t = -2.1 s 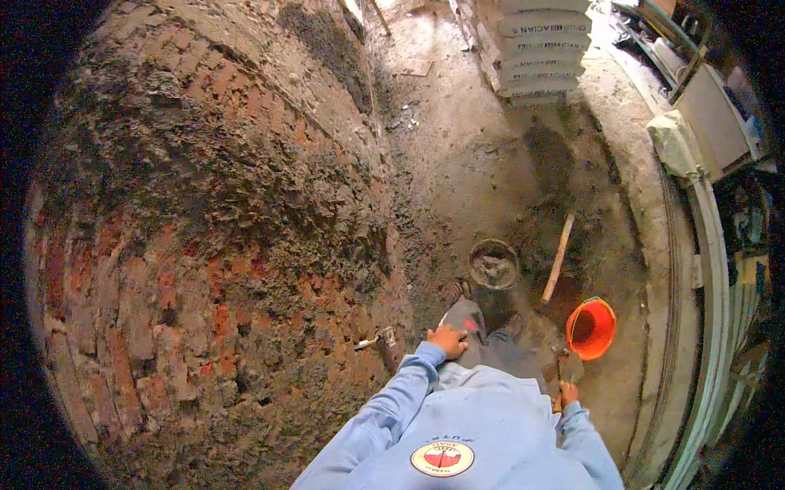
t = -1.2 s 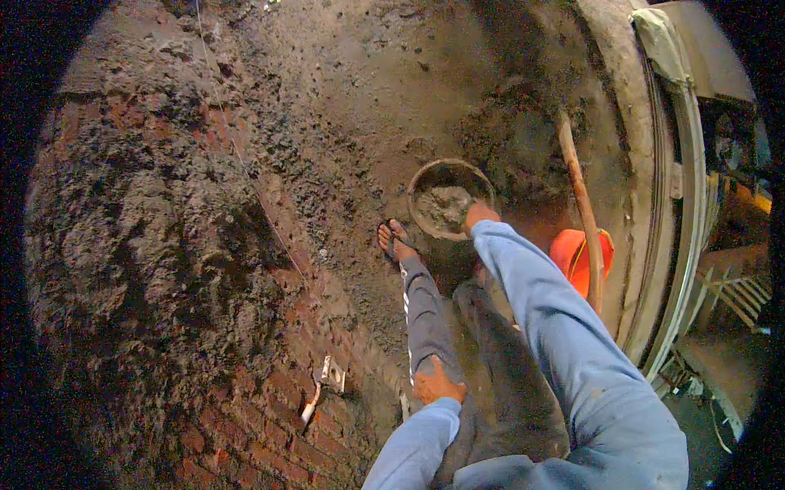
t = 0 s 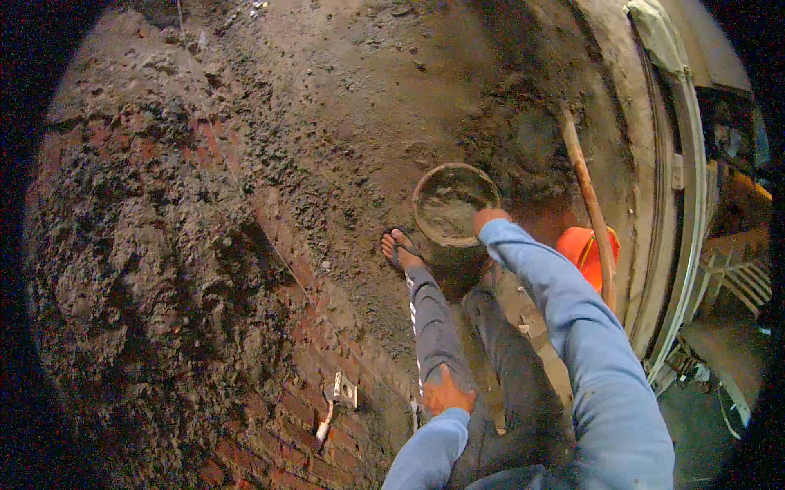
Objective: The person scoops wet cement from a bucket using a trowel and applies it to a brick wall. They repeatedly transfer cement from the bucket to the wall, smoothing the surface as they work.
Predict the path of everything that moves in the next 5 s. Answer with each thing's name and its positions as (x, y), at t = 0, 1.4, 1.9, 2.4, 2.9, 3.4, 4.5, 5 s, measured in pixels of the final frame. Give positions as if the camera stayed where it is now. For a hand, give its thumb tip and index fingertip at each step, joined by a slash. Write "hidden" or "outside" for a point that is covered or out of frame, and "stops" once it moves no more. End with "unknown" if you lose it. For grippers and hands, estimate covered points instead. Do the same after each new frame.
steel trowel with wooden handle: (472, 217) (511, 224) (492, 205) (525, 161) (501, 42) outside outside outside
grey cement-caked bucket: (456, 205) (456, 205) (475, 189) (484, 160) (459, 17) outside outside outside
left hand: (474, 390)/(443, 365) (459, 379)/(437, 355) (444, 350)/(420, 322) (430, 322)/(413, 299) (347, 263)/(341, 256) (315, 203)/(318, 206) (457, 129)/(477, 136) (503, 66)/(516, 74)
right hand: (479, 218)/(484, 216) (500, 240)/(510, 232) (485, 195)/(493, 197) (515, 147)/(513, 147) (483, 45)/(493, 57) outside outside outside

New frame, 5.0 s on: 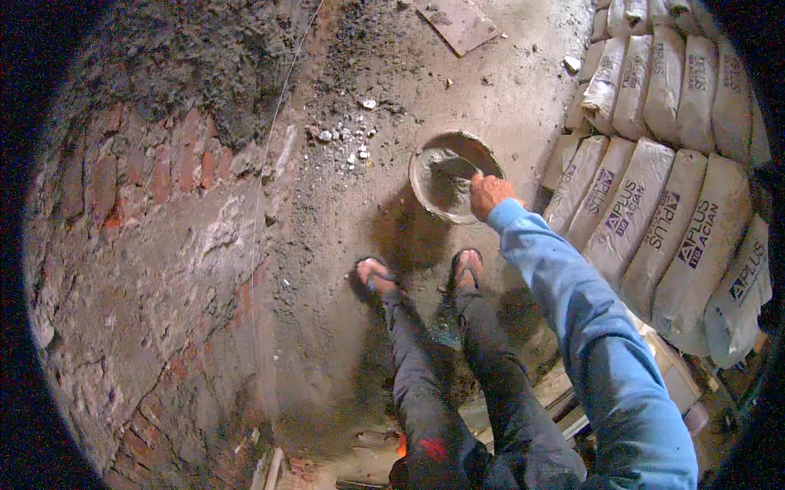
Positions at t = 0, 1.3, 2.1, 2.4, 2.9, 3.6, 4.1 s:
steel trowel with wooden handle: (473, 173) (467, 202) (577, 144) (196, 38) (479, 217) (459, 204) (705, 356)
left hand: (401, 438)/(405, 439) (396, 416)/(395, 411) (307, 448)/(305, 437) (279, 464)/(285, 448) (313, 436)/(315, 429) (326, 399)/(327, 391) unknown
right hand: (479, 197)/(480, 194) (478, 214)/(483, 217) (560, 170)/(548, 153) (184, 70)/(201, 65) (468, 227)/(475, 235) (461, 217)/(459, 217) (685, 423)/(665, 375)

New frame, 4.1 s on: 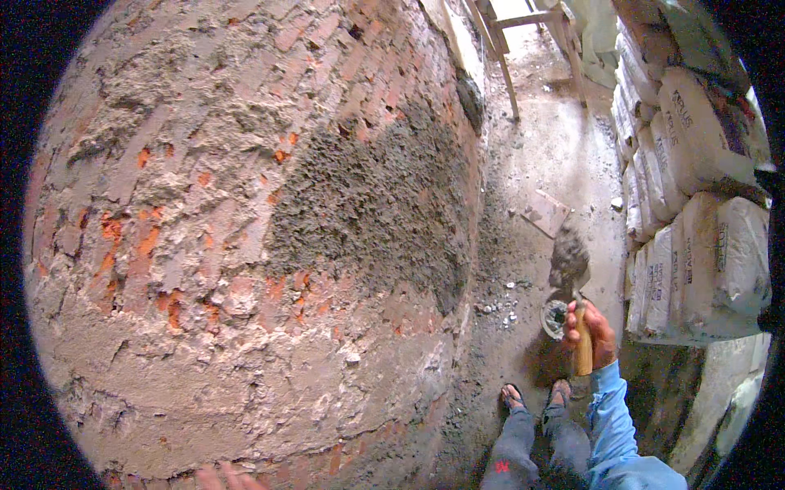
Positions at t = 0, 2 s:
steel trowel with wooden handle: (577, 294) (570, 333)
left hand: (252, 475)/(228, 466) (250, 405)/(224, 398)
right hand: (593, 309)/(577, 303) (574, 335)/(572, 340)

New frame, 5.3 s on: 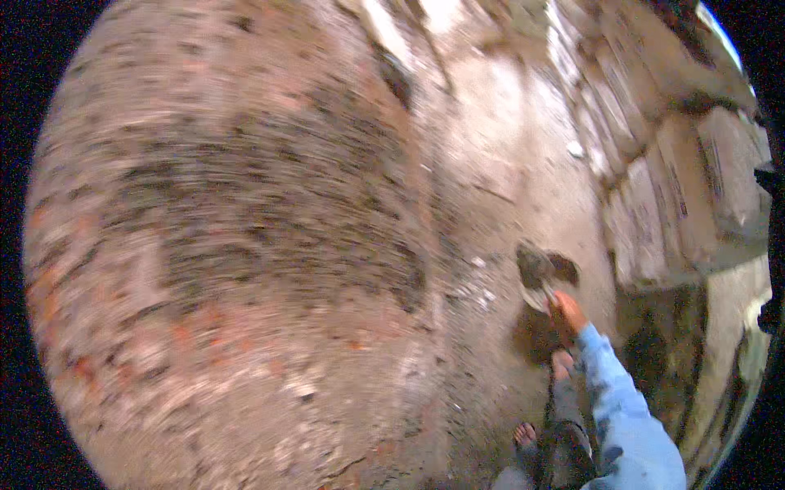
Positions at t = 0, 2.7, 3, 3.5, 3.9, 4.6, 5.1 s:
steel trowel with wooden handle: (546, 289) (551, 295) (534, 294) outside (207, 294) (654, 360) (551, 342)
right hand: (551, 298)/(547, 303) (544, 295)/(546, 293) (549, 324)/(528, 320) unknown

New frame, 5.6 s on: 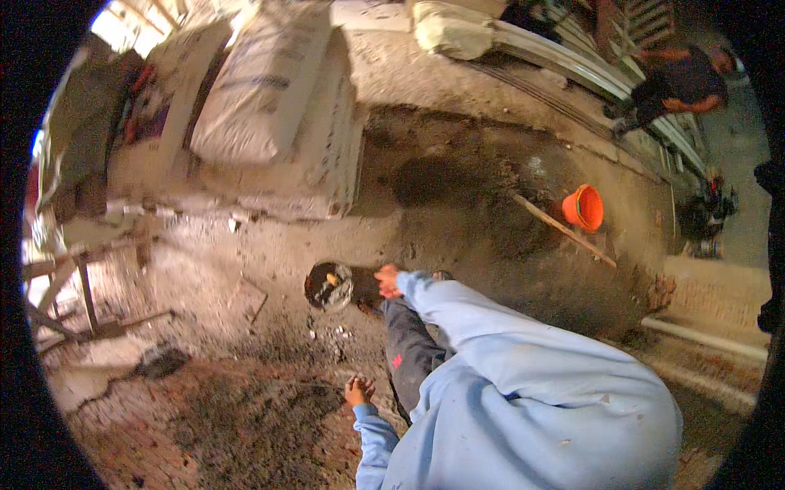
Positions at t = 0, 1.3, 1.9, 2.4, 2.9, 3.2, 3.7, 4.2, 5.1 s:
orange plastic bucket: (584, 208) (584, 208) (584, 208) (584, 208) (584, 208) (584, 208) (591, 196) (630, 194) (557, 371)
left hand: (355, 376)/(354, 373) (440, 197)/(434, 198) (503, 282)/(497, 279) (588, 254)/(585, 252) (563, 279)/(556, 277) (582, 355)/(574, 358) (604, 344)/(595, 345) (629, 264)/(617, 259) (568, 382)/(560, 390)
right hand: (374, 274)/(378, 276) (495, 388)/(491, 391) (546, 379)/(545, 381) (577, 369)/(576, 370) (615, 275)/(608, 282) (582, 237)/(576, 244) (595, 207)/(594, 211) (640, 214)/(640, 208) (565, 333)/(563, 313)

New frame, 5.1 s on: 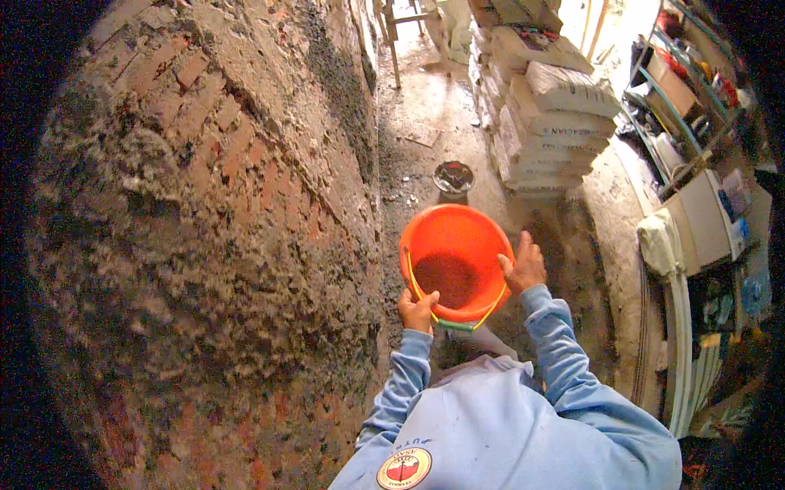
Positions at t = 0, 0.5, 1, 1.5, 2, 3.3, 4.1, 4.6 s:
orange plastic bucket: (455, 263) (442, 202) (446, 167) (429, 155) (410, 152) (460, 158) (418, 139) (383, 141)
left hand: (436, 292)/(426, 282) (429, 227)/(421, 222) (429, 191)/(421, 188) (419, 174)/(412, 171) (398, 170)/(391, 167) (428, 167)/(426, 161) (403, 158)/(400, 152) (375, 161)/(370, 159)
right hand: (498, 256)/(519, 239) (461, 219)/(452, 221) (453, 166)/(447, 163) (458, 120)/(451, 123) (481, 122)/(483, 132) (522, 150)/(516, 151) (440, 115)/(440, 119) (428, 81)/(429, 84)

